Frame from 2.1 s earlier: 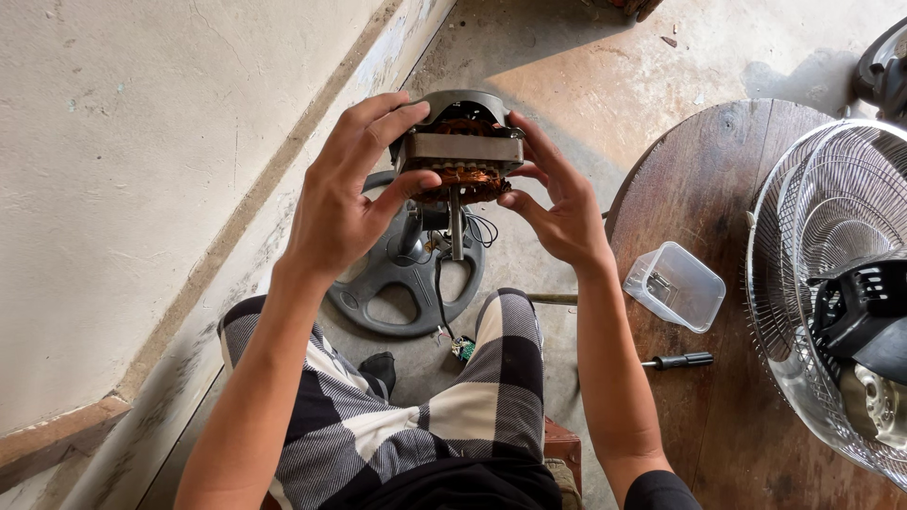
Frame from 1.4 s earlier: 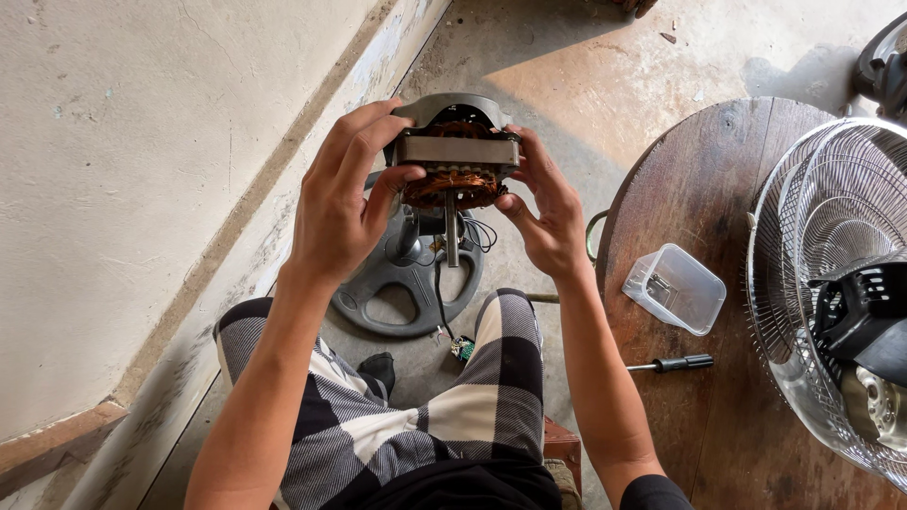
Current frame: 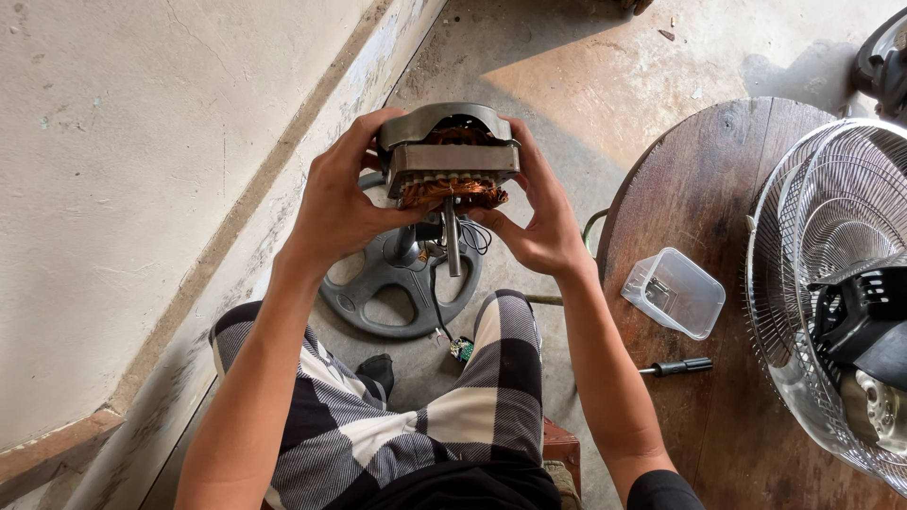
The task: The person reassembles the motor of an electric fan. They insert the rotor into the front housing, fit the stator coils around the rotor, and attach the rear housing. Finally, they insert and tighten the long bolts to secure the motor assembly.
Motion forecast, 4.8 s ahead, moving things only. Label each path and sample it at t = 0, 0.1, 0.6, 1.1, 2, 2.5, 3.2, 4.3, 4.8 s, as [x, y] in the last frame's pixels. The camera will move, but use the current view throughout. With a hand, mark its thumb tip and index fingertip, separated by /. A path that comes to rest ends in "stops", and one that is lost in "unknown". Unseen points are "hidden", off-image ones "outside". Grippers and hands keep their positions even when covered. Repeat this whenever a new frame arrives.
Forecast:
fan motor with copper coils and shaft: [451, 159] [450, 164] [449, 162] [449, 160] [453, 162] [454, 157] [454, 156] [436, 148] [436, 148]
left hand: [435, 211]/[411, 122] [431, 216]/[408, 124] [437, 215]/[412, 126] [436, 214]/[410, 133] [362, 134]/[409, 128] [357, 131]/[409, 131] [360, 147]/[408, 110] [507, 388]/[492, 341] [599, 426]/[596, 390]
right hand: [467, 219]/[510, 116] [465, 218]/[511, 117] [466, 222]/[510, 124] [469, 220]/[510, 123] [558, 162]/[500, 123] [556, 151]/[501, 125] [538, 186]/[516, 120] [564, 363]/[592, 317] [638, 435]/[665, 398]

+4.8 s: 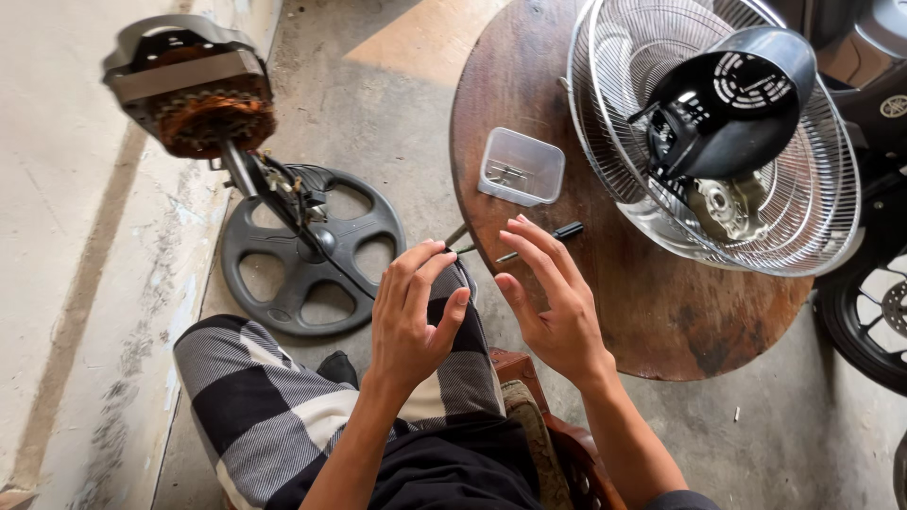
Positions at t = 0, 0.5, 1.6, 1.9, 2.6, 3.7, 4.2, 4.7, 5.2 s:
round metal motor housing cover: [727, 203] [727, 203] [727, 203] [727, 203] [727, 203] [721, 213] [744, 228] [737, 238] [598, 244]
left hand: [465, 288]/[448, 255] [518, 307]/[509, 277] [544, 296]/[537, 269] [576, 303]/[572, 274] [708, 297]/[728, 272] [677, 250]/[697, 239] [693, 264]/[735, 248] [675, 285]/[732, 262] [550, 327]/[588, 296]
right hand: [498, 279]/[505, 235] [554, 299]/[564, 263] [574, 293]/[584, 263] [604, 301]/[616, 271] [743, 294]/[754, 279] [717, 270]/[728, 247] [753, 289]/[767, 257] [749, 299]/[772, 275] [659, 302]/[654, 281]

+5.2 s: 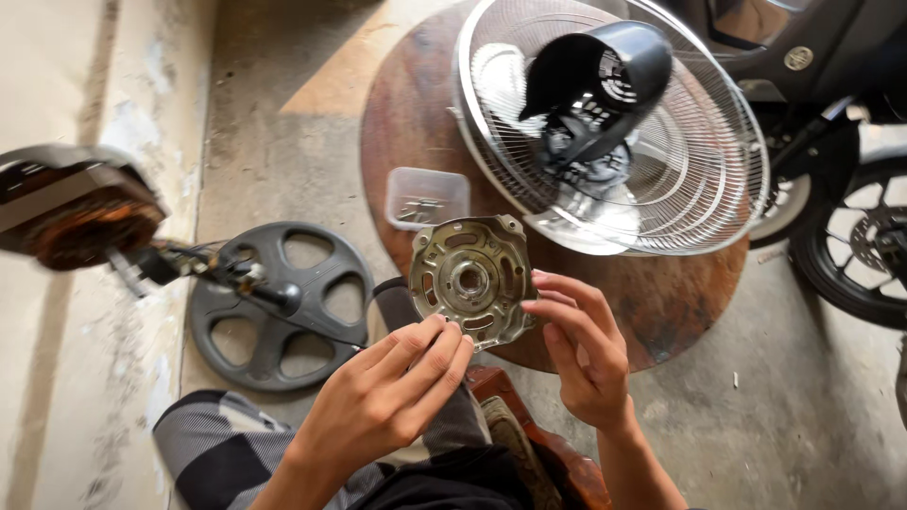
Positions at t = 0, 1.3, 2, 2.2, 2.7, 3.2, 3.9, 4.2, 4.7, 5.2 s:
round metal motor housing cover: [471, 280] [277, 358] [290, 377] [307, 378] [268, 364] [262, 348] [195, 278] [178, 267] [156, 253] [146, 234]
left hand: [438, 374]/[463, 337] [192, 394]/[237, 374] [195, 442]/[213, 391] [256, 410]/[240, 365] [232, 409]/[186, 371] [214, 400]/[164, 360] [156, 328]/[83, 301] [144, 314]/[66, 290] [122, 297]/[41, 273] [125, 277]/[55, 251]
right hand: [546, 321]/[531, 304] [323, 354]/[308, 329] [346, 350]/[322, 337] [356, 351]/[330, 346] [319, 357]/[311, 302] [312, 342]/[306, 289] [250, 279]/[245, 229] [229, 268]/[222, 217] [211, 255]/[204, 205] [199, 240]/[188, 196]

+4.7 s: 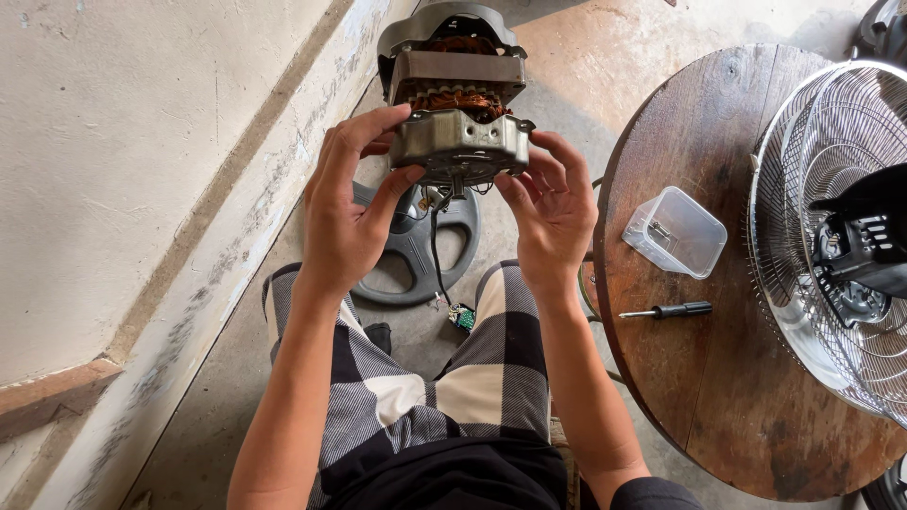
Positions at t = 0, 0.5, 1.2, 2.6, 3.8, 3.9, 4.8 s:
fan motor with copper coils and shaft: [455, 68] [461, 71] [462, 75] [460, 86] stops
round metal motor housing cover: [459, 147] [460, 123] stops
left hand: [422, 173]/[400, 113] [424, 153]/[412, 97] [470, 147]/[406, 28] [463, 138]/[405, 34] [451, 130]/[404, 36] [452, 130]/[404, 38] [460, 129]/[405, 40]
right hand: [501, 182]/[533, 135] [500, 161]/[531, 119] [558, 143]/[544, 105] [588, 102]/[517, 52] [576, 73]/[519, 43] [577, 72]/[520, 42] [578, 82]/[508, 45]

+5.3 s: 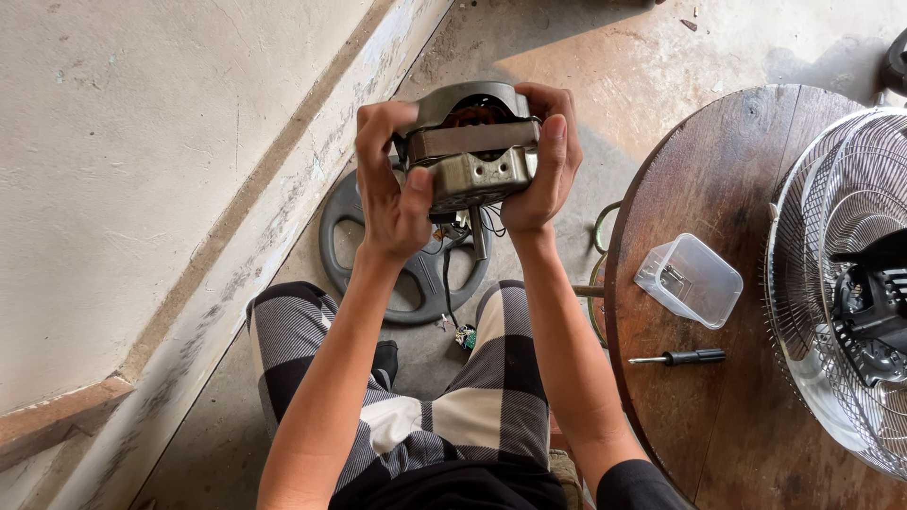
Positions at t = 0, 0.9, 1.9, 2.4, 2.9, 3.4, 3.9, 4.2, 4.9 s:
round metal motor housing cover: [476, 178] [471, 171] [465, 174] [463, 177] [444, 175] [425, 159] [417, 154] [422, 153] [435, 156]
left hand: [420, 171]/[411, 111] [399, 131]/[414, 96] [375, 123]/[421, 83] [385, 152]/[378, 109] [458, 222]/[400, 173] [443, 229]/[392, 152] [426, 225]/[392, 135] [430, 220]/[398, 132] [423, 219]/[410, 137]
right hand: [559, 124]/[515, 97] [589, 156]/[529, 95] [581, 166]/[542, 119] [583, 170]/[545, 114] [562, 176]/[536, 137] [529, 199]/[526, 167] [524, 196]/[512, 153] [505, 206]/[501, 165] [500, 219]/[507, 183]

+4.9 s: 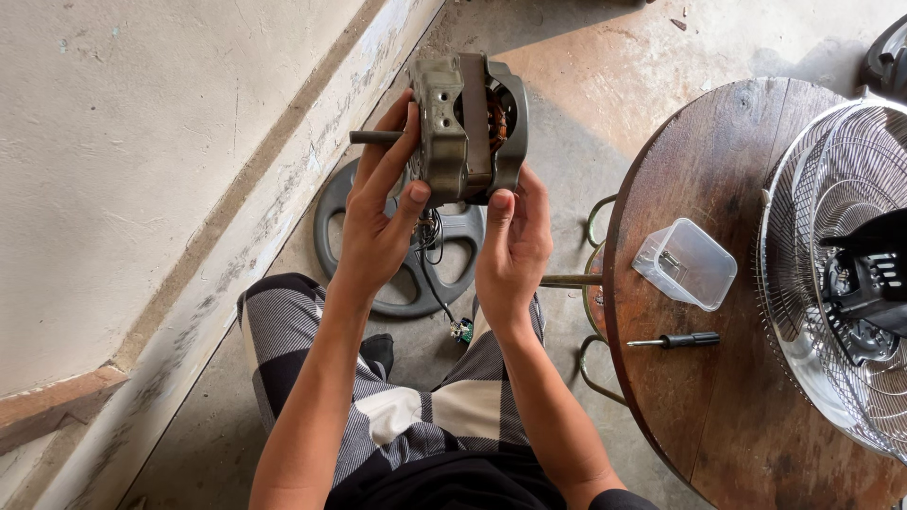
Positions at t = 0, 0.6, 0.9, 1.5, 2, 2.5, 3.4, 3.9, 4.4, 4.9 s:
fan motor with copper coils and shaft: [476, 123] [463, 129] [463, 124] [465, 117] [478, 128] [466, 132] [451, 133] [433, 131] [425, 125] [432, 132]
round metal motor housing cover: [439, 130] [426, 135] [424, 131] [425, 123] [442, 135] [429, 135] [413, 135] [395, 126] [390, 113] [396, 120]
left hand: [429, 188]/[416, 111] [419, 194]/[404, 147] [421, 196]/[406, 145] [431, 177]/[389, 110] [437, 223]/[413, 101] [364, 143]/[400, 107] [365, 128]/[370, 145] [360, 110]/[374, 134] [371, 110]/[351, 134] [390, 133]/[355, 149]
right hand: [502, 195]/[507, 161] [499, 195]/[507, 157] [496, 198]/[516, 154] [543, 162]/[537, 109] [541, 159]/[508, 128] [508, 182]/[507, 119] [502, 182]/[495, 125] [475, 193]/[489, 125] [456, 198]/[488, 142] [469, 195]/[486, 128]

